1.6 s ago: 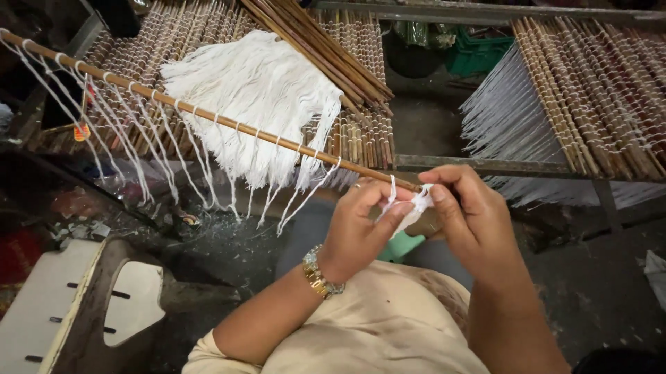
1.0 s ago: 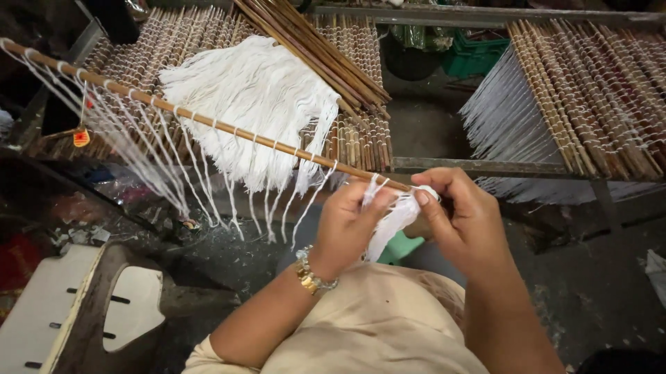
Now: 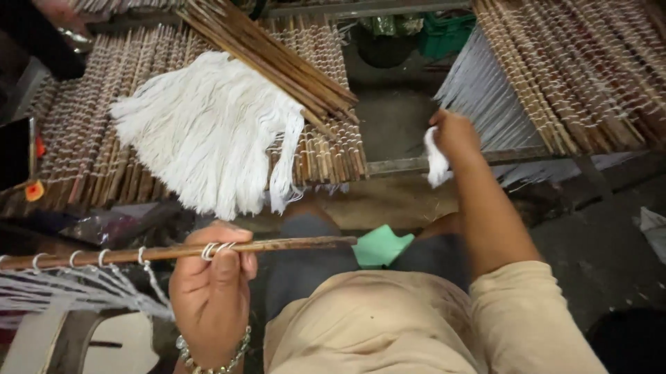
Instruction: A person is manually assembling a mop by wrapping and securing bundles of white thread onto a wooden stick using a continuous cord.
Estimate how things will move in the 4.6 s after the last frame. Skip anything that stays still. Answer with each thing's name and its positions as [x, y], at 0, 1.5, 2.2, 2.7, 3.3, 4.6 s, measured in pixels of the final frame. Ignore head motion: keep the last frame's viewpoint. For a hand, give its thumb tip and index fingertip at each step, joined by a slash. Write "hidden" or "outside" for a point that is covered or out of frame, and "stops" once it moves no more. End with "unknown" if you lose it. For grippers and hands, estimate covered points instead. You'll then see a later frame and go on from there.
wooden stick strung with white threads: [146, 255] [160, 161] [360, 14] outside [503, 68] [499, 76]
small knotted bundle of white thread: [436, 158] hidden [425, 178] [425, 178] [425, 178] [429, 163]
left hand: [227, 250]/[246, 239] [336, 205]/[345, 219] [333, 212]/[339, 236] [321, 245]/[329, 250] [322, 245]/[329, 249] [337, 244]/[347, 247]
right hand: [438, 130]/[432, 123] [393, 199]/[386, 195] [540, 81]/[509, 76] outside [540, 132]/[533, 124] [431, 147]/[423, 128]

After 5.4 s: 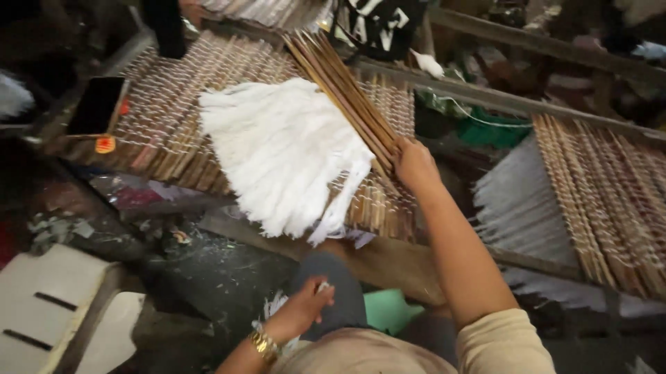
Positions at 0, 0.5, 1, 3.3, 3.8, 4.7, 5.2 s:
small knotted bundle of white thread: [295, 310] [310, 313] [319, 310] [287, 223] [413, 301] [423, 311] [453, 302]
thin wooden stick: hidden [479, 117] [512, 180] [425, 251] [351, 244] [418, 273] [414, 259]
left hand: [331, 287]/[327, 280] [328, 285]/[340, 285] [332, 285]/[340, 280] [275, 198]/[249, 162] [302, 233]/[305, 206] [374, 254]/[385, 249] [452, 302]/[454, 296]
right hand: [397, 153]/[393, 146] [499, 201]/[501, 188] [530, 238]/[533, 235] [536, 302]/[522, 308] [494, 309]/[484, 301] [481, 304]/[478, 292] [486, 297]/[480, 288]

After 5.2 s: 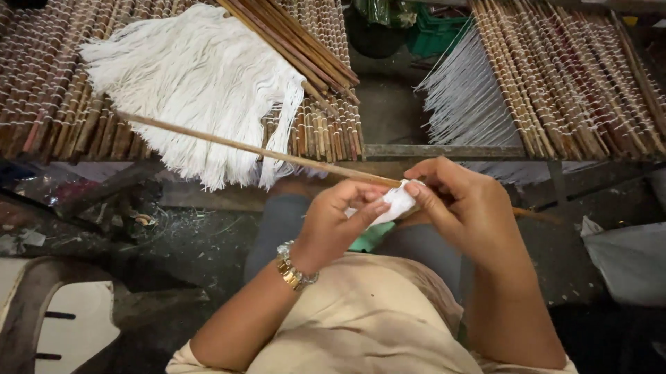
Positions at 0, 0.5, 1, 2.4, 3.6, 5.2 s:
small knotted bundle of white thread: [392, 205] [388, 217] [377, 216] [370, 215] [366, 213] hidden
thin wooden stick: [338, 170] [331, 164] [322, 167] [336, 172] [316, 154] hidden
left hand: [383, 203]/[388, 197] [325, 176]/[338, 173] [339, 186]/[348, 186] [334, 188]/[333, 179] [306, 164]/[319, 185] [202, 214]/[218, 232]
right hand: [411, 188]/[408, 182] [406, 197]/[409, 195] [404, 195]/[406, 195] [407, 194]/[408, 187] [395, 189]/[397, 185] unknown

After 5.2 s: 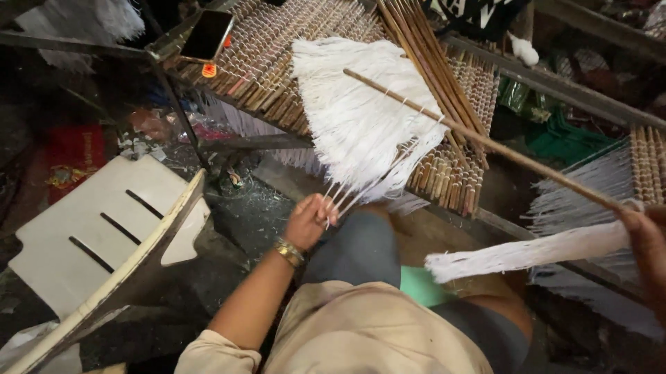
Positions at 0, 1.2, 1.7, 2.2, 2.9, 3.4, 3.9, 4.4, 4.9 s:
small knotted bundle of white thread: hidden hidden [546, 270] [502, 276] [476, 257] [472, 265] [475, 269] [479, 259] [485, 257]
thin wooden stick: hidden hidden [506, 150] [472, 197] [456, 219] [421, 189] [417, 171] [396, 162] [383, 140]
left hand: [319, 196]/[321, 217] [344, 279]/[348, 256] [379, 215]/[362, 205] [347, 169]/[353, 119] [465, 234]/[475, 230] [472, 239]/[471, 249] [473, 234]/[478, 243] [495, 270]/[488, 254] [483, 244]/[481, 247]

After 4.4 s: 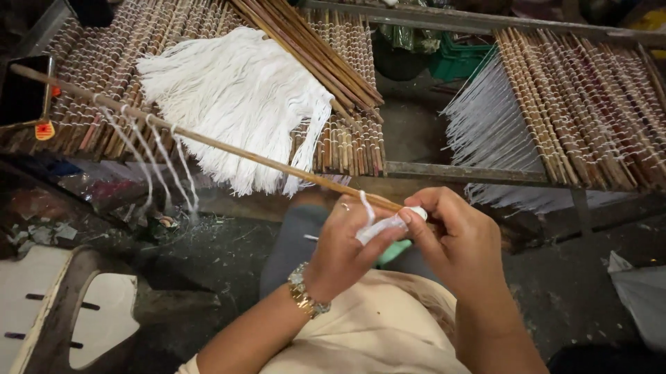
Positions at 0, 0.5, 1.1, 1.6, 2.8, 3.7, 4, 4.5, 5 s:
small knotted bundle of white thread: [385, 225] [387, 223] [382, 229] [384, 230] [380, 231] [384, 239] [392, 229] [390, 224] [381, 223]
thin wooden stick: [271, 164] [243, 149] [222, 156] [216, 155] [290, 167] [274, 162] [268, 149] [279, 141] [281, 146]
left hand: [402, 230]/[392, 217] [380, 212]/[382, 214] [374, 210]/[379, 213] [380, 223]/[378, 218] [349, 201]/[358, 193] [325, 186]/[338, 181] [333, 184]/[350, 203] [347, 185]/[345, 187] [270, 160]/[278, 170]
right hand: [406, 216]/[410, 209] [408, 210]/[407, 205] [397, 218]/[409, 215] [400, 215]/[407, 202] [412, 212]/[406, 196] [424, 215]/[415, 198] [419, 207]/[415, 193] [418, 199]/[414, 188] [418, 198]/[416, 187]

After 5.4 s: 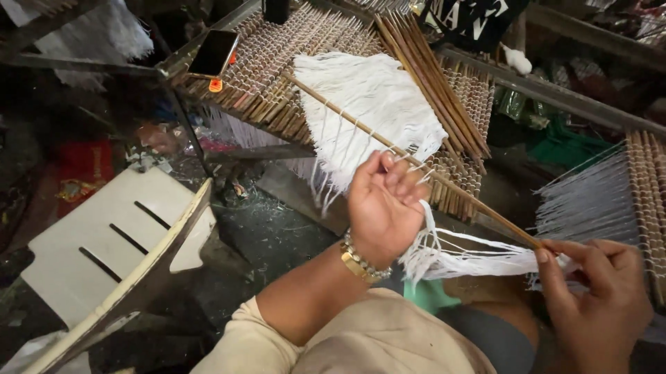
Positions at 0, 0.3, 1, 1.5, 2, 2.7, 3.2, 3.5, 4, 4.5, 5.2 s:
small knotted bundle of white thread: [484, 263] [484, 263] [501, 265] [511, 263] [488, 270] [509, 274] [504, 266] [503, 263] [486, 271] [507, 268] [494, 267]
thin wooden stick: [421, 166] [444, 168] [429, 189] [369, 136] [381, 131] [421, 168] [382, 139] [388, 133] [374, 142] [385, 118] [401, 160]
left hand: [382, 156]/[385, 170] [365, 151]/[379, 170] [486, 239]/[502, 224] [507, 262]/[507, 260] [485, 236]/[483, 225] [505, 251]/[511, 253] [507, 252]/[513, 257] [510, 270]/[507, 257] [461, 217]/[476, 221] [517, 269]/[516, 263] [436, 208]/[445, 209]
right hand: [546, 251]/[555, 241] [568, 245]/[571, 237] [553, 259]/[538, 226] [536, 259]/[537, 245] [530, 263]/[526, 249] [532, 265]/[525, 249] [524, 266]/[525, 251] [523, 260]/[526, 248] [529, 261]/[529, 249] [540, 260]/[529, 243] [536, 261]/[528, 245]

